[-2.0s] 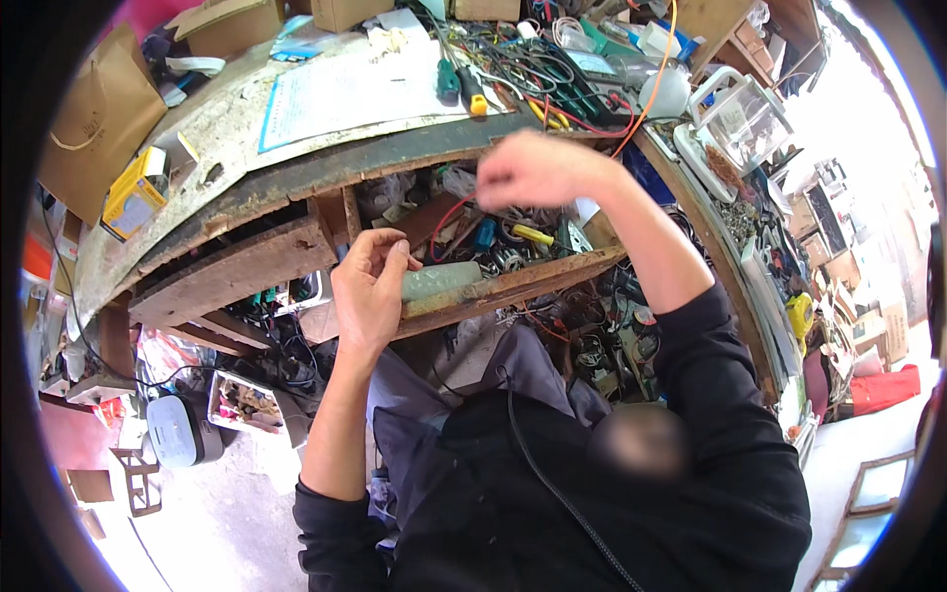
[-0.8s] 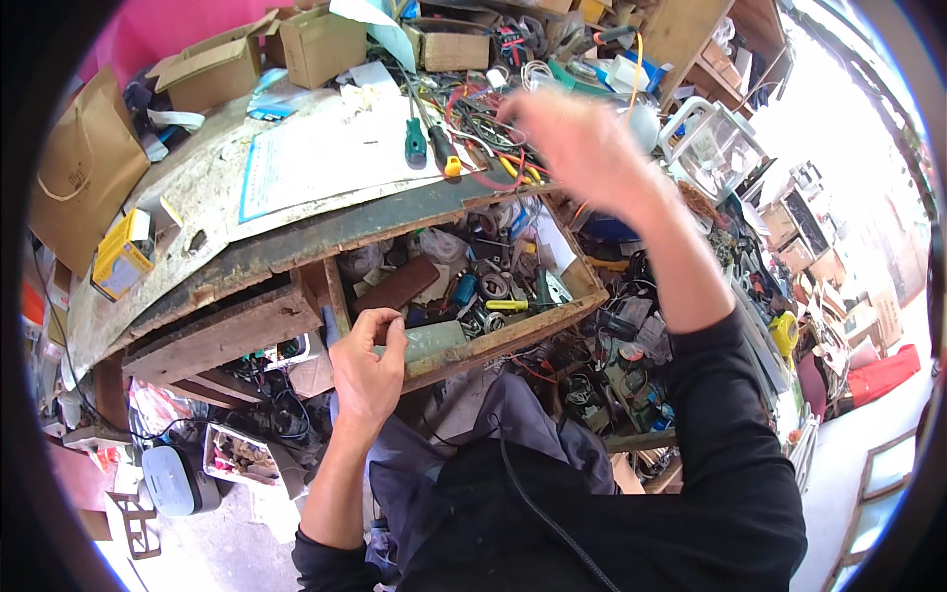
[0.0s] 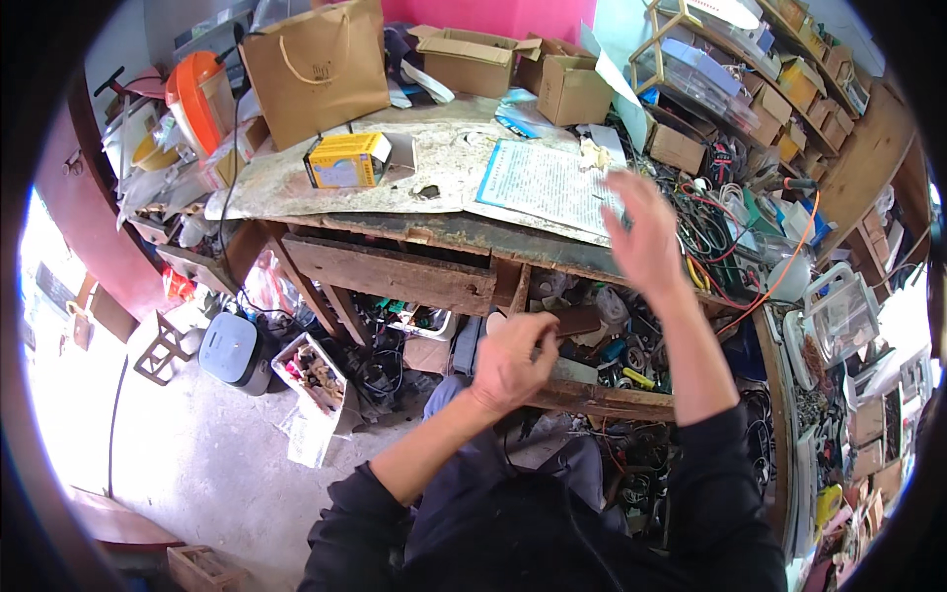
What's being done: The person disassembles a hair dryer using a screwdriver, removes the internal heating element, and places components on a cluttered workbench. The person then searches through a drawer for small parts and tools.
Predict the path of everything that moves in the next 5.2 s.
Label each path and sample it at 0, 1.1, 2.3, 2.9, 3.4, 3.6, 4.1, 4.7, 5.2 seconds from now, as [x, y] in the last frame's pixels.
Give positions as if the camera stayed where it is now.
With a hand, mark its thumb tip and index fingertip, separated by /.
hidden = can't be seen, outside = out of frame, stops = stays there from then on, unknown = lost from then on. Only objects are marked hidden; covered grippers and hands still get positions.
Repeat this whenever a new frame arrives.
small yellow cardboard box: [348, 161] [419, 213] [470, 339] [475, 358] [450, 366] [438, 370] [310, 239] [269, 134] [287, 139]
left hand: [547, 331]/[548, 316] [422, 273]/[401, 192] [468, 364]/[429, 272] [479, 382]/[455, 297] [456, 386]/[423, 311] [441, 399]/[409, 324] [320, 269]/[283, 233] [278, 143]/[268, 135] [292, 144]/[281, 139]
right hand: [614, 208]/[608, 187] [532, 318]/[530, 283] [484, 323]/[476, 302] [493, 356]/[477, 331] [473, 363]/[450, 331] [464, 376]/[440, 341] [498, 382]/[488, 359] [480, 397]/[476, 385] [480, 393]/[489, 389]

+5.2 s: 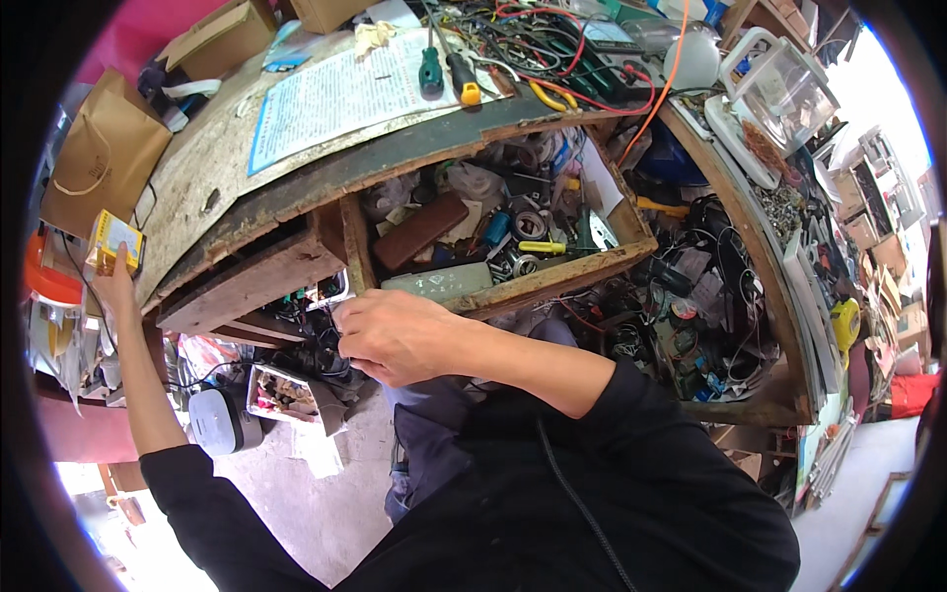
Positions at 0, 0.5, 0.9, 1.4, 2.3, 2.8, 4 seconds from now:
dark tape roll: [530, 225] [530, 225] [530, 225] [530, 225] [530, 225] [521, 224] [490, 164]
left hand: [120, 245]/[113, 247] [111, 254]/[80, 272] [339, 275]/[340, 250] [425, 272]/[420, 262] [419, 272]/[418, 262] [415, 272]/[413, 262] [411, 268]/[411, 260]
right hand: [359, 365]/[366, 356] [358, 364]/[362, 357] [369, 373]/[370, 364] [508, 163]/[496, 155] [584, 195]/[568, 189] [524, 241]/[503, 205] [560, 242]/[519, 243]

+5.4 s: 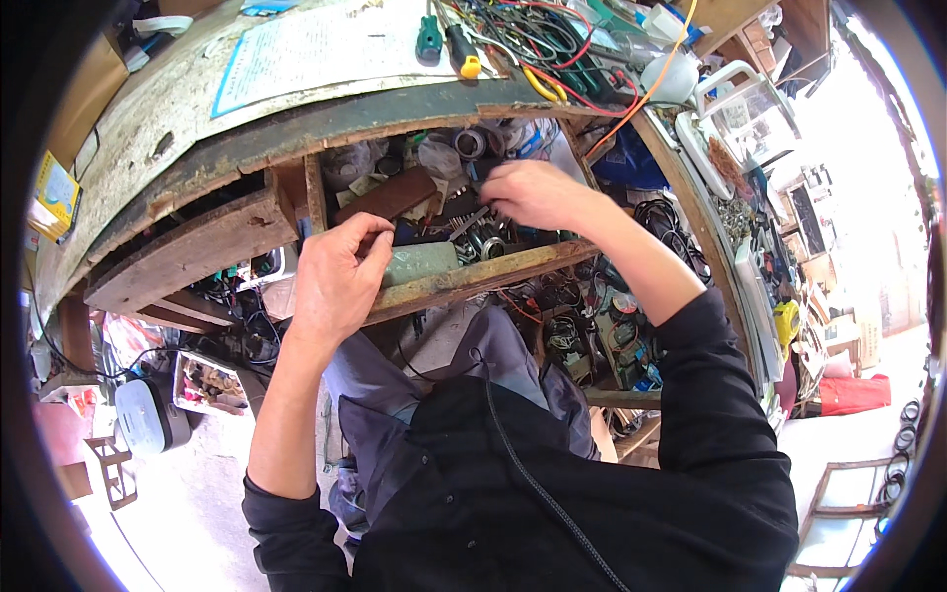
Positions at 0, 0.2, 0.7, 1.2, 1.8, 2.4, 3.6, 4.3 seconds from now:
grey-green glasses case: [419, 262] [419, 262] [419, 262] [419, 262] [419, 262] [419, 262] [419, 262] [405, 240]
left hand: [386, 239]/[385, 231] [382, 237]/[382, 230] [357, 224]/[351, 194] [346, 222]/[342, 187] [333, 222]/[331, 191] [334, 222]/[331, 192] [333, 227]/[338, 203] [332, 228]/[338, 207]
right hand: [506, 209]/[495, 205] [465, 229]/[456, 218] [473, 252]/[467, 242] [432, 232]/[406, 225] [449, 227]/[452, 204] [449, 203]/[445, 197] [439, 248]/[435, 235] [424, 227]/[425, 211]

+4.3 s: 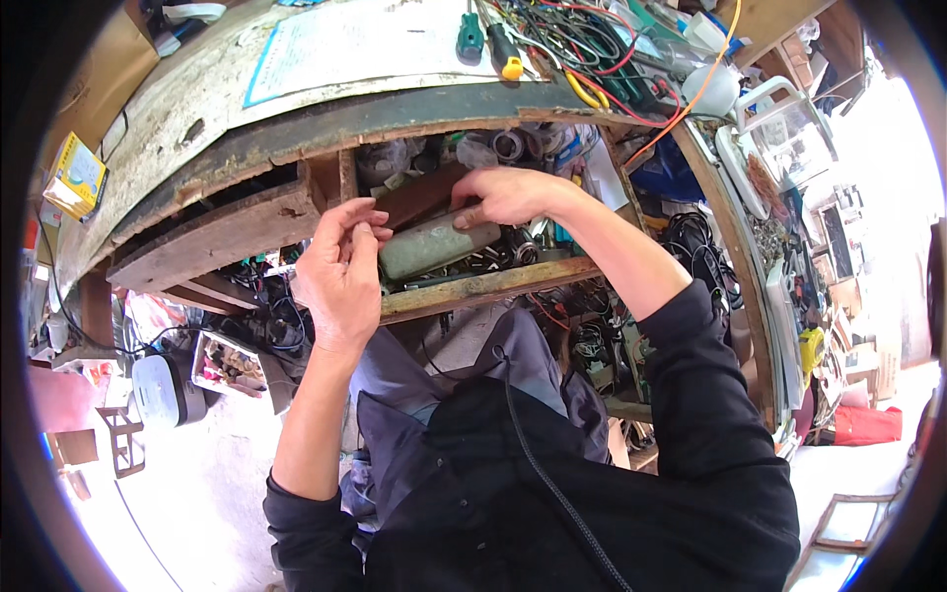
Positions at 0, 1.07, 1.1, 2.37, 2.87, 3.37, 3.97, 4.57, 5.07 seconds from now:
grey-green glasses case: [438, 244] [427, 223] [428, 219] [437, 240] stops
left hand: [364, 224]/[371, 204] [363, 226]/[375, 212] [365, 226]/[376, 212] [369, 225]/[380, 212] [369, 224]/[378, 212] [368, 226]/[379, 214] [367, 226]/[378, 213] [404, 238]/[408, 227] [405, 237]/[411, 229]
right hand: [458, 227]/[460, 211] [498, 203]/[471, 191] [502, 199]/[476, 188] [506, 169]/[502, 159] [516, 187]/[524, 155] [506, 173]/[494, 147] [526, 164]/[508, 139] [559, 180]/[551, 159] [563, 168]/[559, 136]

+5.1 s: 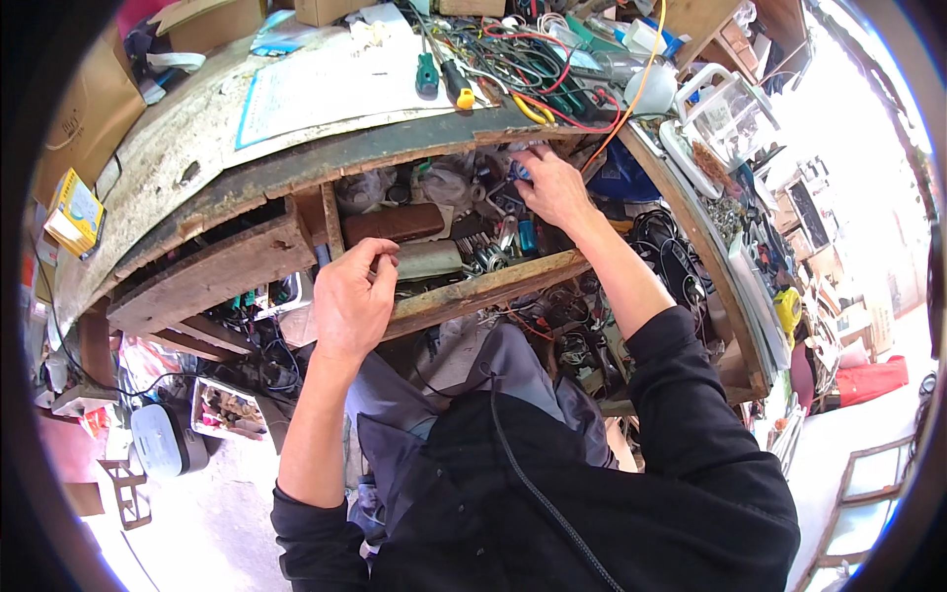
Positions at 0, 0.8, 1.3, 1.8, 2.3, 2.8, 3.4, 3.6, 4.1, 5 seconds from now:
left hand: [386, 258]/[391, 251] [399, 267]/[396, 260] [388, 277]/[390, 264] [376, 282]/[382, 263] [362, 293]/[366, 267] [376, 293]/[377, 263] [397, 266]/[393, 259] [409, 267]/[388, 285] [412, 258]/[388, 281] [403, 256]/[382, 277]
right hand: [523, 184]/[516, 155] [563, 209]/[561, 201] [561, 222]/[560, 216] [521, 256]/[511, 243] [517, 260]/[527, 256] [513, 259]/[529, 257] [512, 231]/[514, 227] [517, 215]/[521, 214] [530, 207]/[535, 206] [532, 214]/[536, 217]

